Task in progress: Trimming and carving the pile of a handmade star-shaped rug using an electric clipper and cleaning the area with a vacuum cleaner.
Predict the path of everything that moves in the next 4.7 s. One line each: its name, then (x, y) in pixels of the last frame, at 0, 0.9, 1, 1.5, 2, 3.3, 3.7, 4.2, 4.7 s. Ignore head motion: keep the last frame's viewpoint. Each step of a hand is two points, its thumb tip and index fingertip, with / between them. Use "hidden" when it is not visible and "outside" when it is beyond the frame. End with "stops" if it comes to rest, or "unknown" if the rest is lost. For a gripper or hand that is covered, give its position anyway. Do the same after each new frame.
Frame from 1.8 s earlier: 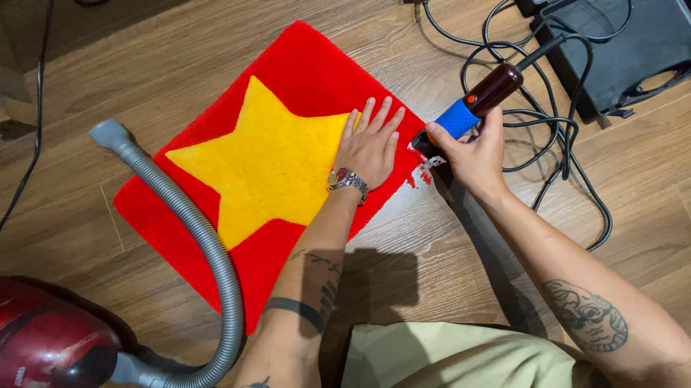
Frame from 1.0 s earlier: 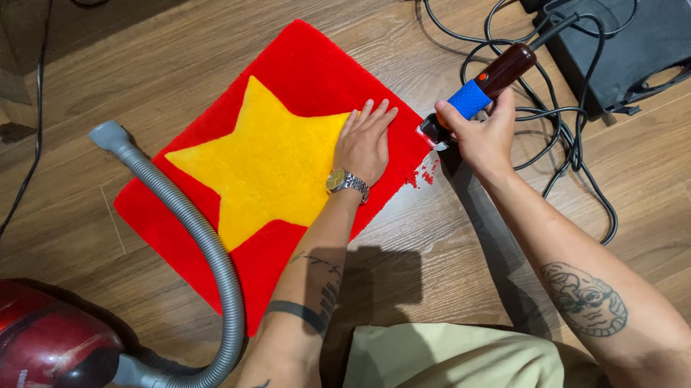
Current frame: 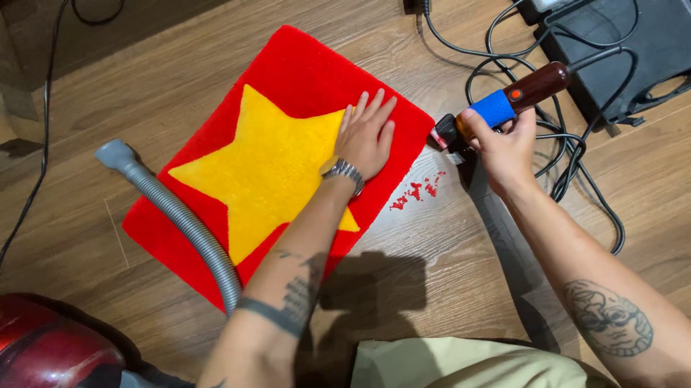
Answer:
maroon electric clipper with blue grip: (502, 105) (477, 103) (477, 103) (481, 98) (470, 110) (478, 106) (473, 104) (469, 111) (468, 105)
left hand: (389, 123)/(393, 99) (388, 157)/(399, 130) (389, 157)/(398, 131) unknown
right hand: (468, 110)/(505, 98) (447, 110)/(474, 100) (447, 110)/(475, 101) (451, 104)/(477, 95) (441, 121)/(466, 109) (450, 111)/(477, 101) (443, 110)/(469, 102) (441, 116)/(470, 106) (438, 110)/(468, 103)

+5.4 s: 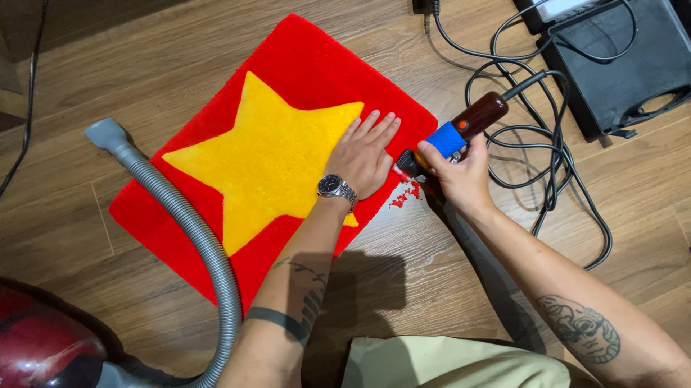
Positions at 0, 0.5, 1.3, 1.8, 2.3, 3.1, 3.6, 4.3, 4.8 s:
maroon electric clipper with blue grip: (452, 136) (484, 116) (480, 117) (468, 125) (451, 146) (498, 101) (487, 99) (462, 123) (450, 136)
left hand: (383, 153)/(399, 121) (385, 152)/(399, 120) (385, 151)/(399, 120) (384, 151)/(398, 120) (381, 150)/(400, 119) (381, 170)/(394, 148) (378, 166)/(390, 140) (374, 160)/(385, 134) (373, 159)/(384, 133)
right hand: (422, 142)/(453, 130) (455, 118)/(484, 113) (453, 118)/(481, 112) (440, 130)/(466, 125) (421, 156)/(451, 140) (465, 96)/(502, 95) (457, 101)/(487, 95) (429, 127)/(458, 121) (424, 142)/(450, 133)

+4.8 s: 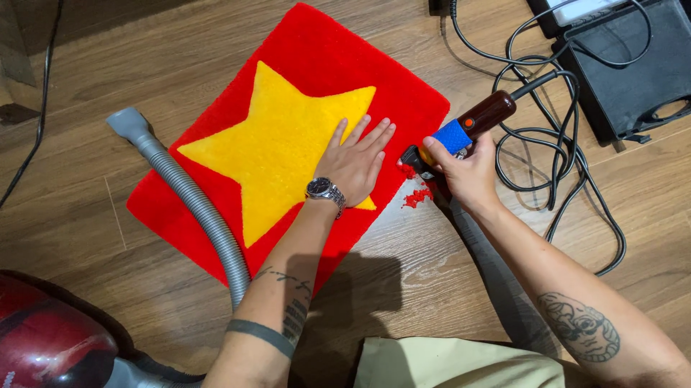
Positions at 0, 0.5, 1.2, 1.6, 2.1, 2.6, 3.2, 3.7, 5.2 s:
maroon electric clipper with blue grip: (458, 133) (466, 151) (480, 98) (465, 105) (449, 118) (438, 143) (502, 115) (486, 110) (489, 111)
left hand: (381, 155)/(392, 129) (382, 149)/(393, 123) (384, 149)/(394, 122) (377, 139)/(381, 115) stops
right hand: (432, 138)/(457, 130) (427, 172)/(462, 143) (449, 99)/(481, 95) (432, 111)/(466, 100) (415, 129)/(447, 111) (397, 165)/(429, 133) (472, 119)/(496, 114) (459, 114)/(484, 108) (461, 113)/(484, 109)

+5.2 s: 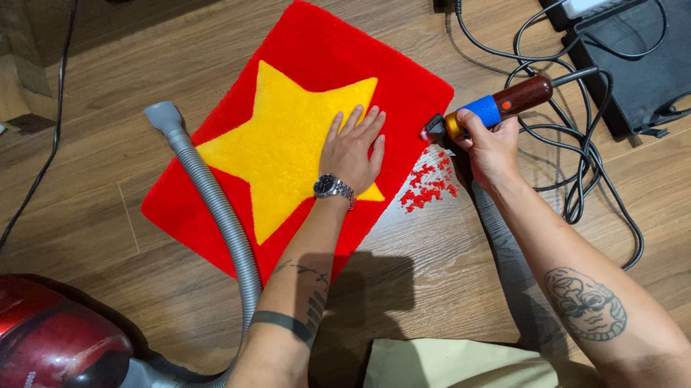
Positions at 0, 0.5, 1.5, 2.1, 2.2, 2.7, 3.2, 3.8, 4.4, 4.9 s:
maroon electric clipper with blue grip: (489, 109) (478, 118) (477, 117) (465, 130) (462, 133) (451, 144) (468, 122) (466, 124) (462, 120) (453, 126)
right hand: (462, 111)/(485, 107) (453, 122)/(473, 117) (450, 123)/(472, 116) (441, 135)/(463, 129) (439, 139)/(461, 132) (430, 152)/(450, 141) (442, 128)/(464, 122) (437, 127)/(465, 119) (432, 123)/(460, 119) (424, 132)/(453, 126)

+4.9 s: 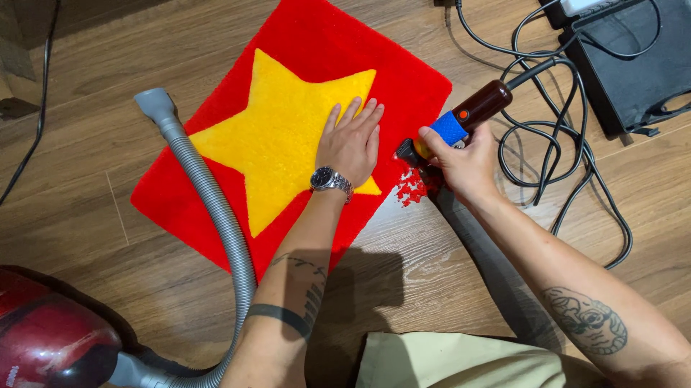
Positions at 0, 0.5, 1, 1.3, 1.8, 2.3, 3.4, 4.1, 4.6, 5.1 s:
maroon electric clipper with blue grip: (455, 123) (441, 149) (483, 108) (485, 91) (472, 94) (457, 102) (461, 97) (453, 111) (447, 120) (468, 148)
right hand: (426, 128)/(454, 122) (407, 163)/(438, 143) (448, 115)/(486, 97) (443, 95)/(487, 76) (435, 99)/(470, 87) (422, 108)/(455, 94) (423, 109)/(460, 87) (417, 121)/(451, 101) (409, 132)/(443, 112) (431, 162)/(455, 136)

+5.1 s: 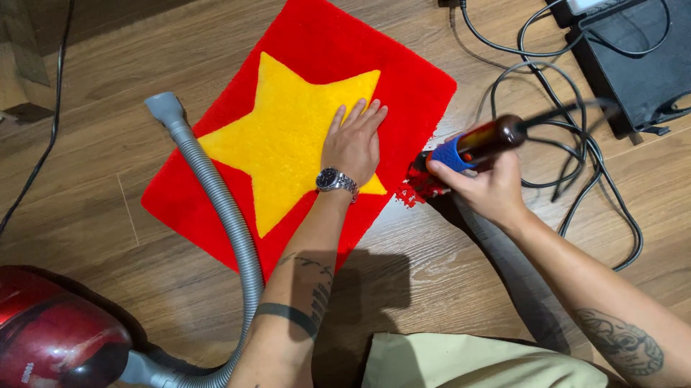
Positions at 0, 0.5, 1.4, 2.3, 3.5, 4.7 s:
maroon electric clipper with blue grip: (465, 150) (488, 139) (440, 76) (415, 139) (464, 114) (454, 128)
left hand: (374, 132)/(384, 109) (376, 132)/(386, 109) (368, 124)/(373, 114) (368, 123)/(370, 112) (369, 182)/(378, 155) (368, 181)/(377, 154)
right hand: (429, 164)/(453, 138) (453, 157)/(485, 133) (422, 93)/(437, 59) (404, 160)/(412, 125) (446, 124)/(465, 107) (440, 138)/(455, 123)

